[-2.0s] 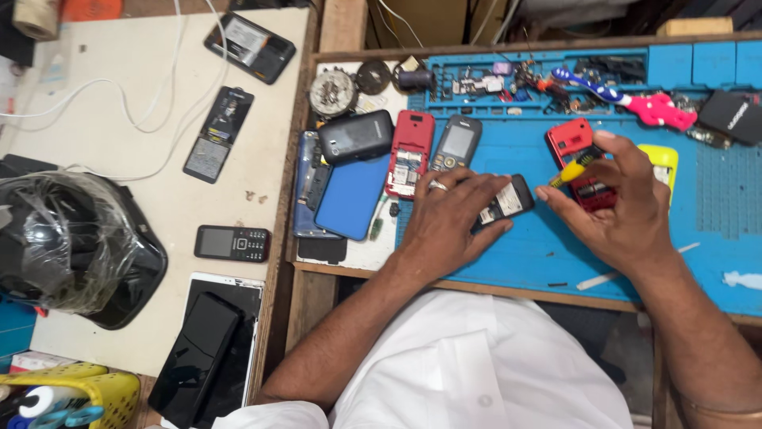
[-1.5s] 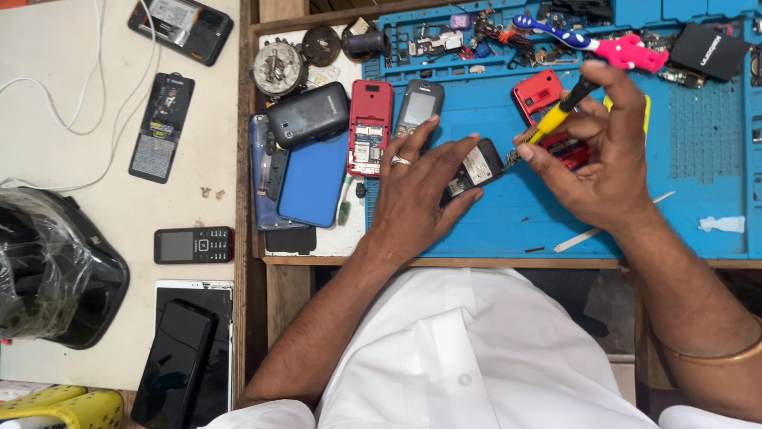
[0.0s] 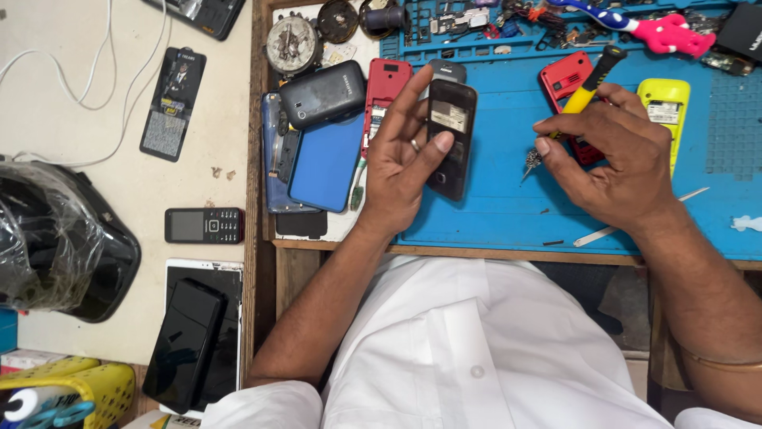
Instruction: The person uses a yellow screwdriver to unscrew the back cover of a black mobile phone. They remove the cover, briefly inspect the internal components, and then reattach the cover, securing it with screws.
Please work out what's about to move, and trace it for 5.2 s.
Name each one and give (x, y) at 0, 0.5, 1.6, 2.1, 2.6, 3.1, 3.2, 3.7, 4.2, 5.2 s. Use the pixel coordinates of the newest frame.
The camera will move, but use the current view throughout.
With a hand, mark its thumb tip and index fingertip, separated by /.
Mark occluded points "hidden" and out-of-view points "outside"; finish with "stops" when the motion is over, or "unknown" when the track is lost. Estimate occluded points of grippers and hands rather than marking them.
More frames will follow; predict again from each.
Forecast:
black mobile phone with open back: (450, 139) (441, 143) (481, 132) (497, 140) (506, 161) (512, 176) (512, 176) (510, 189) (480, 132) (463, 108)
yellow and black screwdriver: (576, 104) (491, 158) (555, 100) (558, 92) (550, 92) (543, 103) (542, 102) (534, 113) (534, 102) (572, 152)
left hand: (452, 139)/(423, 73) (428, 125)/(412, 68) (459, 139)/(450, 105) (474, 153)/(462, 146) (473, 164)/(501, 185) (493, 193)/(512, 198) (494, 195)/(512, 199) (498, 213)/(501, 222) (458, 153)/(481, 163) (453, 132)/(477, 136)
right hand: (539, 144)/(544, 132) (467, 216)/(481, 185) (555, 140)/(544, 124) (580, 126)/(547, 117) (571, 118)/(541, 119) (566, 128)/(544, 135) (565, 126)/(544, 142) (549, 135)/(535, 146) (537, 145)/(521, 145) (528, 164)/(544, 126)

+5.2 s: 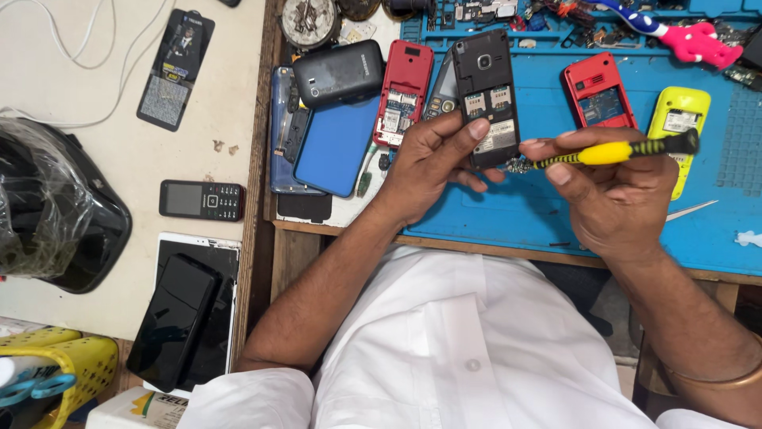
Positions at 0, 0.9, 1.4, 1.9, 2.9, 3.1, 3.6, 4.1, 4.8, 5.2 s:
black mobile phone with open back: (488, 100) (495, 105) (499, 106) (492, 103) (475, 138) (495, 135) (489, 178) (478, 170) stops
yellow and black screwdriver: (601, 154) (577, 175) (572, 184) (576, 170) (556, 139) (566, 134) (579, 143) (643, 145) (617, 151) (647, 137)
left hand: (477, 125)/(498, 130) (482, 131)/(502, 134) (485, 129)/(498, 144) (482, 129)/(497, 136) (467, 140)/(478, 127) (474, 147)/(493, 131) (496, 168)/(509, 140) (497, 153)/(506, 137) stops
right hand: (552, 163)/(574, 125) (534, 177)/(552, 163) (528, 183)/(543, 172) (532, 177)/(551, 161) (529, 157)/(538, 132) (537, 150)/(542, 130) (544, 156)/(547, 130) (605, 139)/(613, 126) (567, 138)/(587, 134) (595, 125)/(609, 124)

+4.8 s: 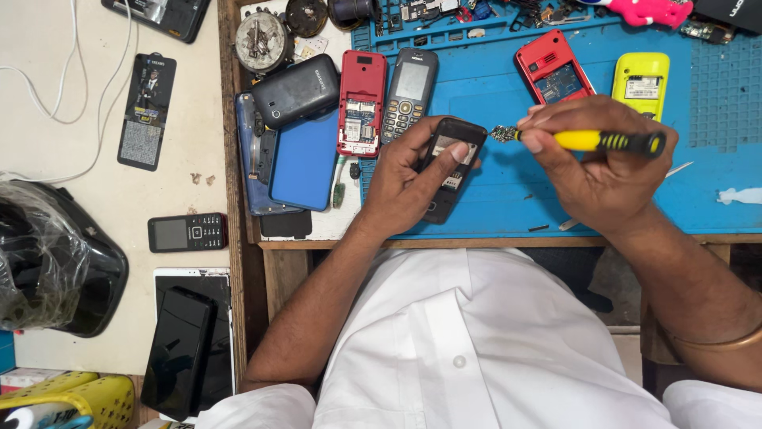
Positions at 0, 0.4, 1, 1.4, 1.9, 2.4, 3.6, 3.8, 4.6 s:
black mobile phone with open back: (450, 169) (451, 168) (455, 170) (457, 170) (455, 170) (451, 172) (451, 171) (452, 171) (466, 173)
yellow and black screwdriver: (576, 141) (607, 122) (593, 118) (602, 94) (602, 104) (575, 146) (571, 133) (570, 123) (528, 133)
left hand: (463, 151)/(471, 134) (460, 148)/(470, 135) (468, 152)/(476, 136) (474, 157)/(475, 108) (470, 157)/(472, 111) (468, 156)/(469, 111) (475, 163)/(468, 105) (476, 163)/(468, 104) (489, 197)/(472, 118)
right hand: (524, 133)/(544, 127) (553, 115)/(568, 112) (544, 115)/(562, 113) (563, 93)/(568, 100) (560, 103)/(563, 104) (528, 138)/(548, 131) (529, 133)/(543, 122) (528, 127)/(545, 104) (500, 146)/(542, 84)

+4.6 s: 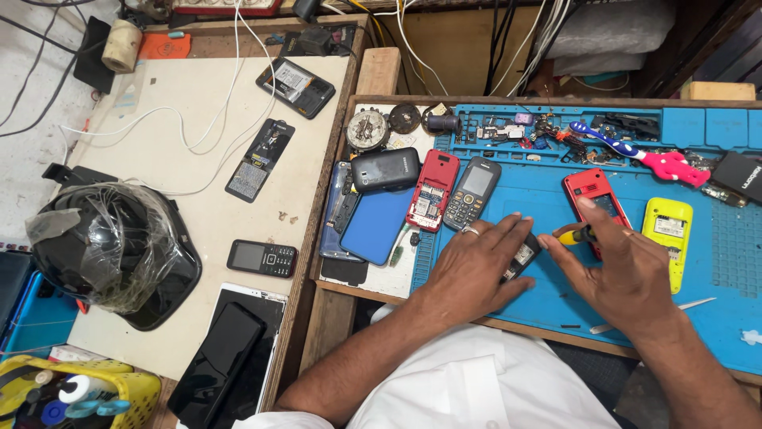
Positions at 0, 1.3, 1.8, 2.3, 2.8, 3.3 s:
black mobile phone with open back: (514, 261) (514, 252) (515, 255) (519, 246) stops
yellow and black screwdriver: (571, 237) (569, 219) (576, 219) (589, 207) (586, 214) (587, 216)
left hand: (532, 286)/(526, 219) (527, 266)/(531, 222) (532, 268)/(530, 224) stops
right hand: (546, 244)/(585, 202) (547, 237)/(588, 189) (558, 237)/(594, 185) (566, 225)/(621, 179) (562, 234)/(608, 184) (570, 233)/(610, 188)

